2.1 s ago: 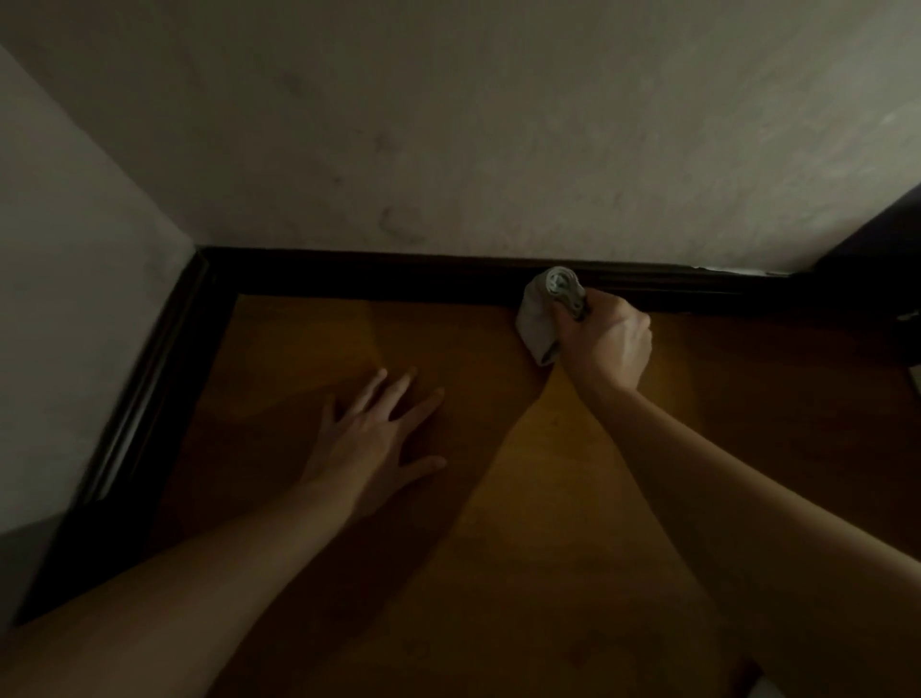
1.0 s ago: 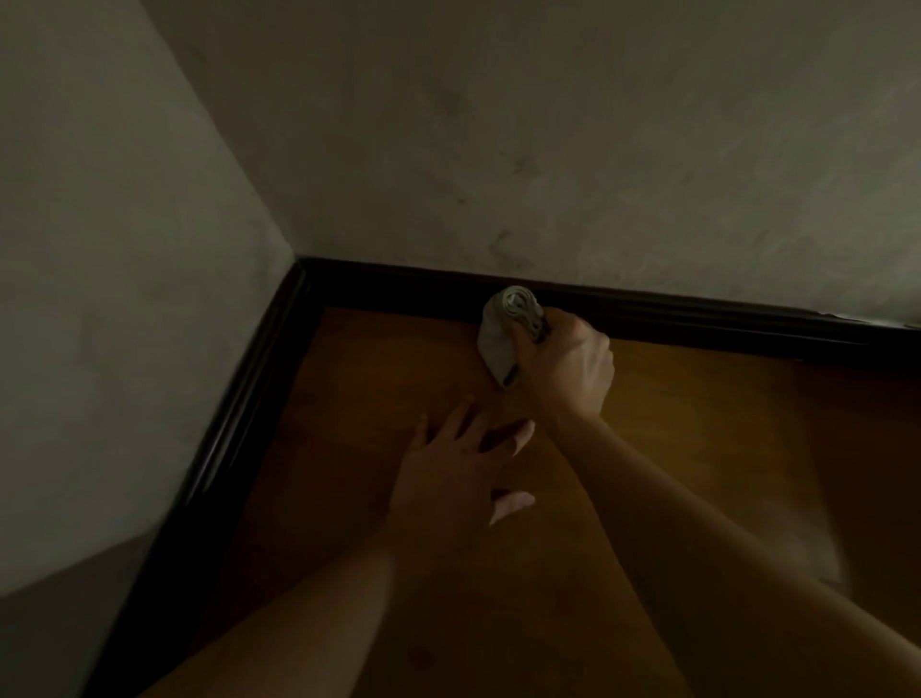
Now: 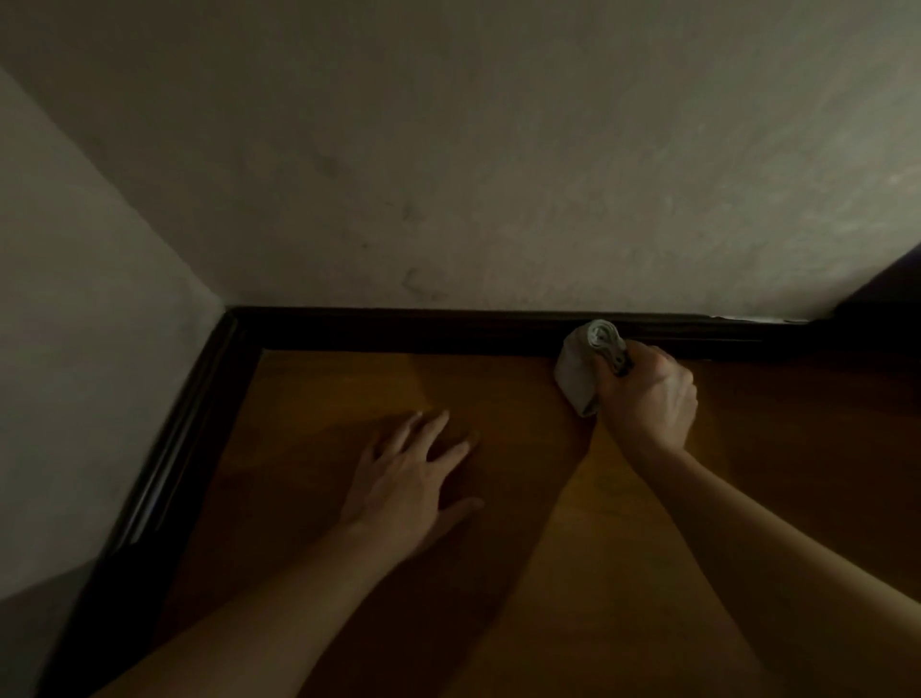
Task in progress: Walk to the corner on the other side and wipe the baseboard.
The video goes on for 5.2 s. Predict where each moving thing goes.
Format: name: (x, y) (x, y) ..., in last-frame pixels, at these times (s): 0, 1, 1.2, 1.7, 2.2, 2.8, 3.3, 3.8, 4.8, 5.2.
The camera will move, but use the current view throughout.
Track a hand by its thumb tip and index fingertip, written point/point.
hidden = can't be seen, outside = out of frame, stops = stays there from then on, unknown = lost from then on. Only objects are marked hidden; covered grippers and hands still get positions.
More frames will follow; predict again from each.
folded gray rag: (587, 364) (491, 360) (441, 360) (592, 364) (629, 364) (588, 363) (701, 367) (658, 365) (566, 362) (620, 364)
left hand: (486, 497)/(475, 429) (488, 499)/(481, 426) (486, 498)/(475, 428) (498, 499)/(487, 427) (562, 523)/(548, 440) (558, 520)/(552, 438) (551, 520)/(551, 438) (557, 519)/(549, 437) (563, 515)/(543, 437) (579, 498)/(550, 431)
right hand: (598, 349)/(616, 365) (497, 347)/(517, 354) (446, 346)/(468, 356) (608, 350)/(624, 362) (645, 351)/(655, 363) (600, 351)/(612, 358) (716, 351)/(725, 372) (671, 352)/(683, 373) (578, 352)/(593, 363) (633, 351)/(643, 361)

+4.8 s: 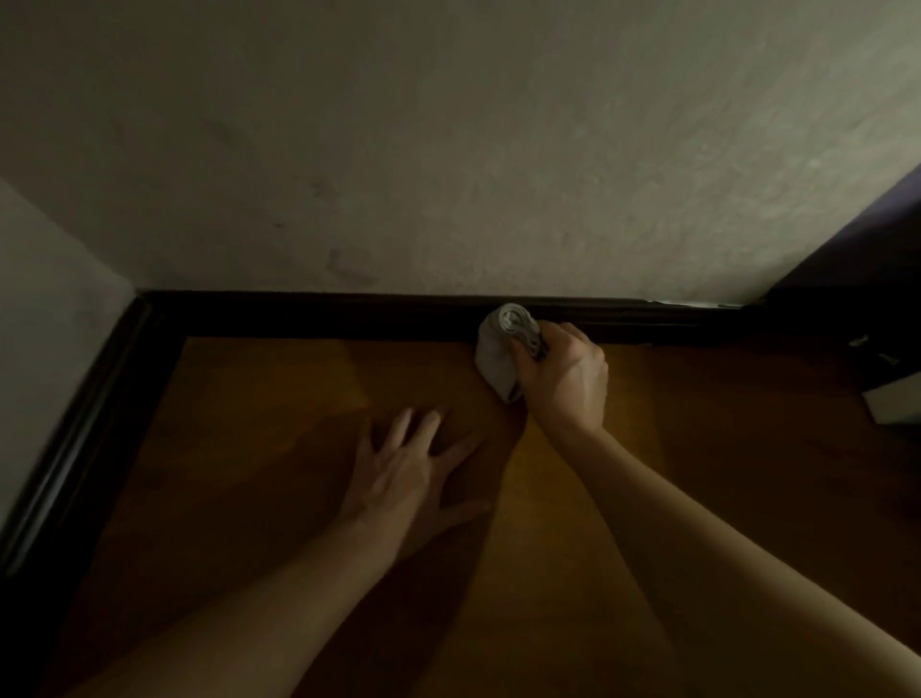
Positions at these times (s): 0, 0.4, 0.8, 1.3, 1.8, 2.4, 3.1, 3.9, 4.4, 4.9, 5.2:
folded gray rag: (504, 348) (559, 350) (558, 349) (652, 352) (625, 350) (703, 353) (618, 351) (584, 351) (697, 353) (708, 352) (754, 354)
left hand: (494, 504)/(480, 425) (512, 487)/(488, 418) (549, 483)/(524, 414) (546, 484)/(540, 408) (554, 485)/(534, 411) (545, 481)/(535, 409) (544, 480)/(528, 413) (550, 465)/(540, 402) (559, 463)/(550, 398) (571, 464)/(557, 398) (582, 469)/(560, 402)
right hand: (515, 338)/(531, 350) (571, 336)/(581, 346) (566, 337)/(579, 342) (669, 339)/(675, 348) (637, 337)/(647, 334) (712, 339)/(716, 345) (633, 338)/(639, 345) (594, 337)/(605, 341) (706, 338)/(707, 352) (719, 338)/(722, 348) (773, 346)/(777, 353)

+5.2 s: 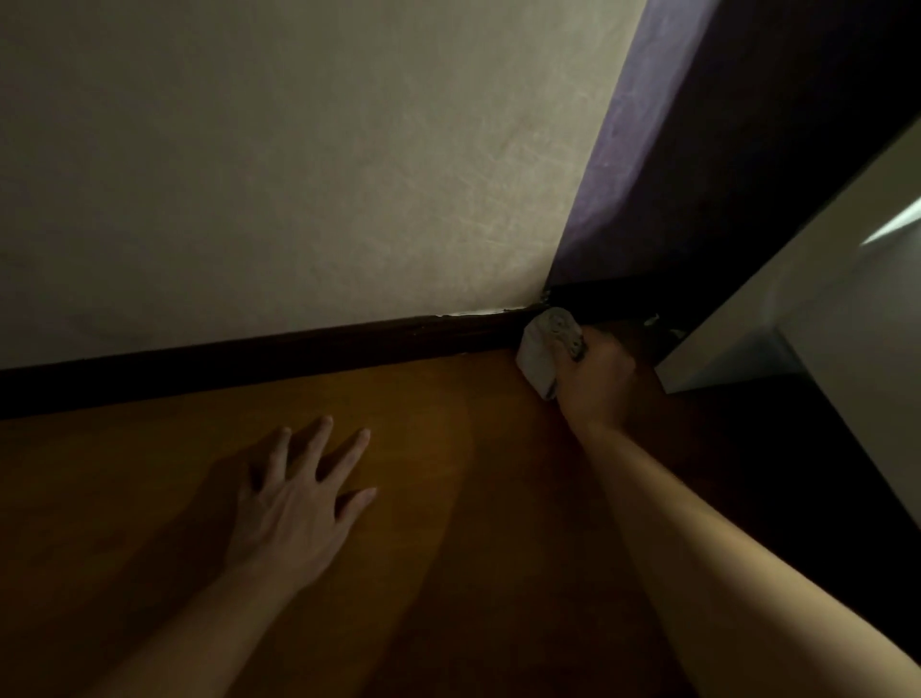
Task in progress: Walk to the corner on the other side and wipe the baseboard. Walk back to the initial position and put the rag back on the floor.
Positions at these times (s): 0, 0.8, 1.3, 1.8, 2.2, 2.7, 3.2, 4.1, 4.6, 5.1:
folded gray rag: (547, 350) (473, 357) (444, 365) (536, 353) (543, 352) (462, 362) (557, 351) hidden hidden hidden
left hand: (375, 494)/(364, 427) (378, 488)/(367, 425) (377, 488)/(366, 429) (378, 489)/(368, 424) (377, 492)/(368, 426) (378, 488)/(368, 424) (342, 472)/(322, 406) unknown
right hand: (557, 340)/(568, 345) (473, 341)/(485, 343) (446, 347)/(460, 348) (542, 339)/(558, 344) (551, 341)/(565, 340) (464, 349)/(472, 346) (567, 345)/(582, 350) unknown

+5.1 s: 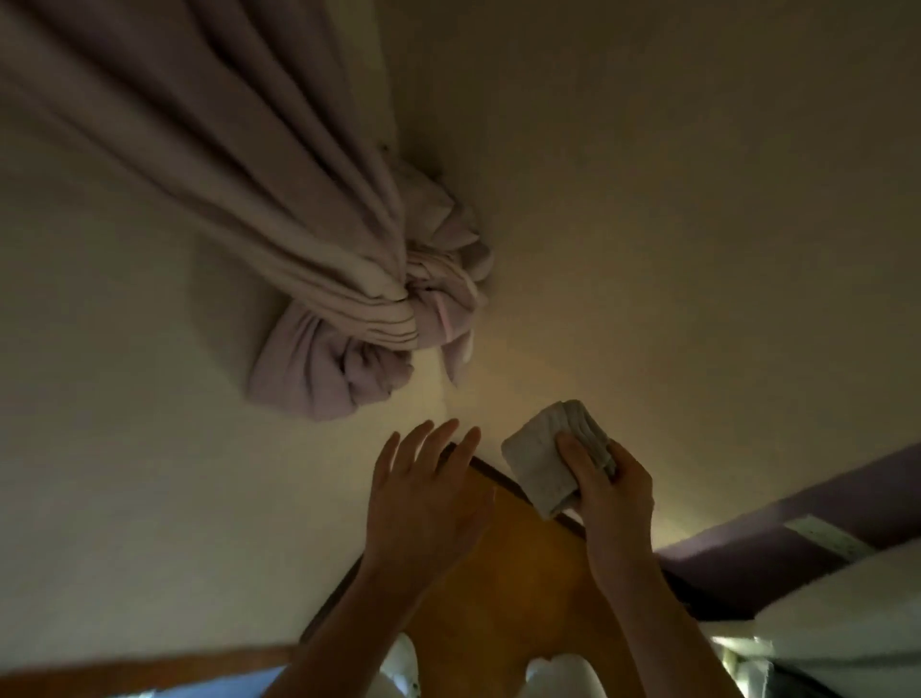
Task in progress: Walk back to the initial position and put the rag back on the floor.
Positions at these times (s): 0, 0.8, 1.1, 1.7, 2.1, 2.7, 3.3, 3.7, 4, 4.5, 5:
folded gray rag: (555, 456) outside outside hidden hidden hidden hidden hidden hidden hidden hidden
left hand: (484, 489)/(466, 435) outside outside unknown
right hand: (561, 436)/(562, 451) outside outside unknown

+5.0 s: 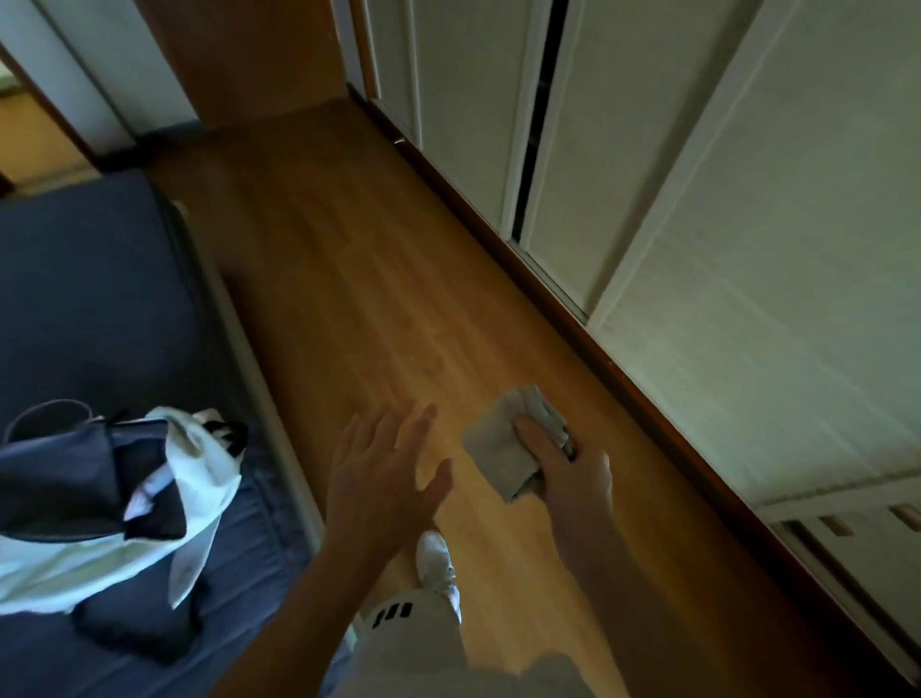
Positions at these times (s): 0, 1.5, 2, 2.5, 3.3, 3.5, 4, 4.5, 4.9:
folded gray rag: (515, 440) (336, 71) (252, 24) outside outside outside outside outside outside
left hand: (440, 457)/(429, 425) (306, 106)/(288, 102) (221, 50)/(206, 41) (197, 19)/(184, 14) outside outside outside outside outside
right hand: (517, 424)/(519, 434) (335, 62)/(331, 64) (249, 9)/(252, 23) outside outside outside outside outside outside

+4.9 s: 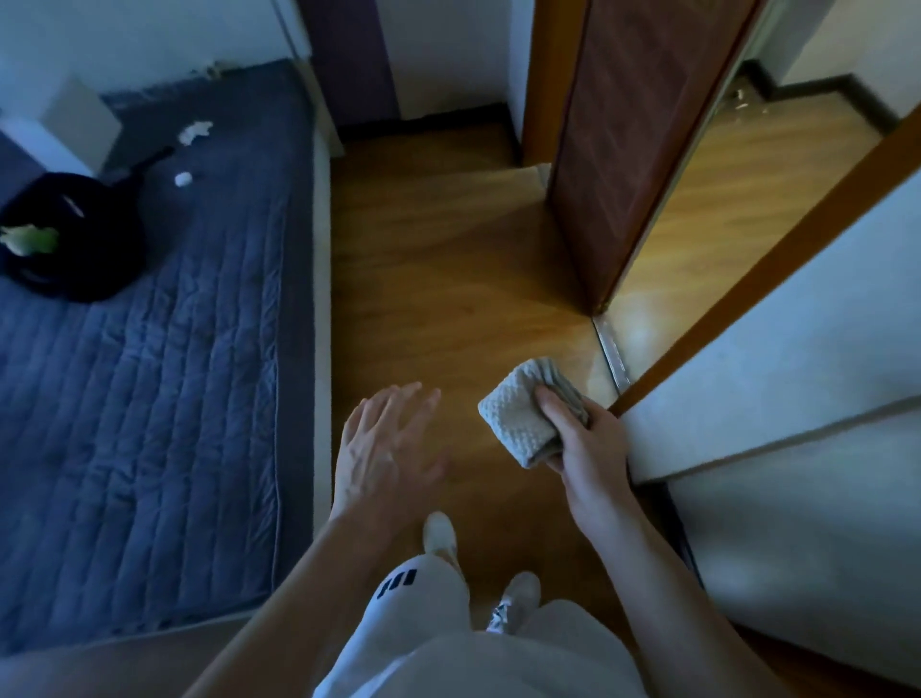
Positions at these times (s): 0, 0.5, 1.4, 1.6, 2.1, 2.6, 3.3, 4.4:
folded gray rag: (530, 412) (449, 261) (405, 60) (414, 5) outside outside outside (450, 93)
left hand: (446, 448)/(430, 395) (390, 295)/(373, 266) (361, 83)/(350, 75) (372, 36)/(360, 30) outside outside outside (436, 84)/(441, 81)
right hand: (538, 394)/(537, 388) (452, 243)/(453, 247) (405, 45)/(408, 55) outside outside outside outside (450, 88)/(452, 92)

